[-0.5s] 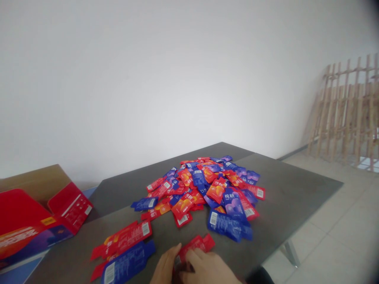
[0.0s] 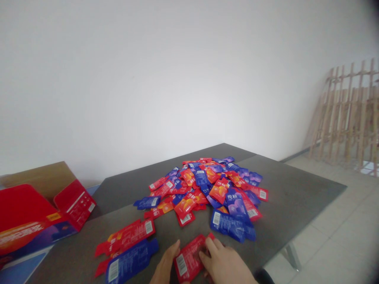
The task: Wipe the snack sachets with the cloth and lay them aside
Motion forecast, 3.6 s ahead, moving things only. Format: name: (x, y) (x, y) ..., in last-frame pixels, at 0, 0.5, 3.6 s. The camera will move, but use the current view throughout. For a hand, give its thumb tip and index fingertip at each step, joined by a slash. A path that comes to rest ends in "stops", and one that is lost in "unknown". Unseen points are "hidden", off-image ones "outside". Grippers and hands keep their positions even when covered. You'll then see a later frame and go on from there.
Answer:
red snack sachet: (193, 257) (199, 246) (196, 258)
right hand: (205, 268)/(202, 257) (180, 265)/(178, 260) (206, 260)/(204, 257)

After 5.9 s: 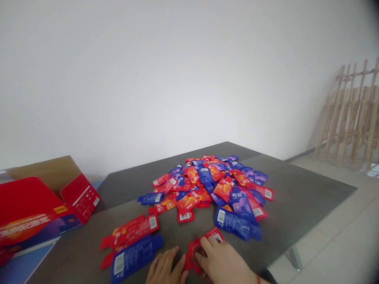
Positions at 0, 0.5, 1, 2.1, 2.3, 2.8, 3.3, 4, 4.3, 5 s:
red snack sachet: (201, 248) (202, 247) (204, 238) (202, 226) (200, 230) (191, 236) (191, 238) (187, 237) (190, 238) (190, 237)
blue snack sachet: (237, 225) (237, 225) (237, 225) (240, 226) (239, 222) (242, 226) (244, 231) stops
right hand: (198, 268)/(200, 260) (200, 269)/(200, 262) (197, 250)/(195, 244) (207, 233)/(202, 233) (200, 226)/(198, 227) (214, 229)/(208, 226) (205, 242)/(198, 235) (188, 246)/(187, 242) (206, 230)/(201, 227) (204, 242)/(200, 235)

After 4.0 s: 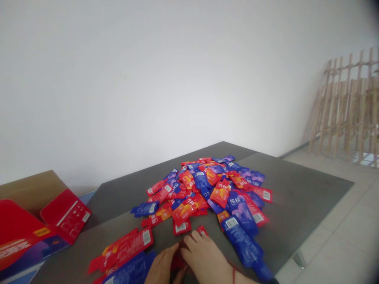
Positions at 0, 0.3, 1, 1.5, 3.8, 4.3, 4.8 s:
red snack sachet: (185, 249) (188, 251) (188, 249) (188, 246) (203, 243) stops
left hand: (178, 267)/(180, 247) (175, 266)/(177, 238) stops
right hand: (186, 260)/(185, 256) (205, 240)/(200, 236) (204, 254)/(199, 246) (205, 235)/(198, 228) (192, 273)/(192, 267) (197, 269)/(195, 260) (225, 252)/(216, 242)

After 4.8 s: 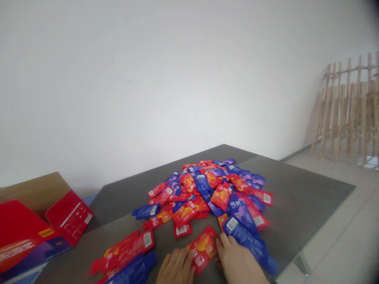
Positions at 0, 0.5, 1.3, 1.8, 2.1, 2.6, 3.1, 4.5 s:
red snack sachet: (202, 248) (201, 250) (195, 251) (199, 253) (193, 252) (197, 254) (197, 252) (194, 251)
left hand: (188, 263)/(192, 254) (186, 265)/(200, 259) (190, 264)/(192, 250) unknown
right hand: (226, 255)/(216, 246) (211, 235)/(207, 237) (210, 246)/(203, 245) (214, 241)/(208, 240) (201, 255)/(195, 250) (216, 246)/(208, 241) (204, 266)/(199, 258) (205, 272)/(201, 268)

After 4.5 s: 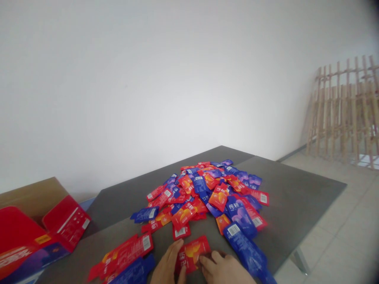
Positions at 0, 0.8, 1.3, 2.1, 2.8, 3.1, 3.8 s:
red snack sachet: (193, 253) (194, 248) (192, 249) (190, 251) (192, 248) (194, 245) (189, 247)
right hand: (204, 274)/(200, 270) (210, 255)/(200, 242) (208, 246)/(198, 237) (201, 246)/(198, 246) (207, 247)/(199, 239) (200, 271)/(190, 258) (192, 266)/(189, 259)

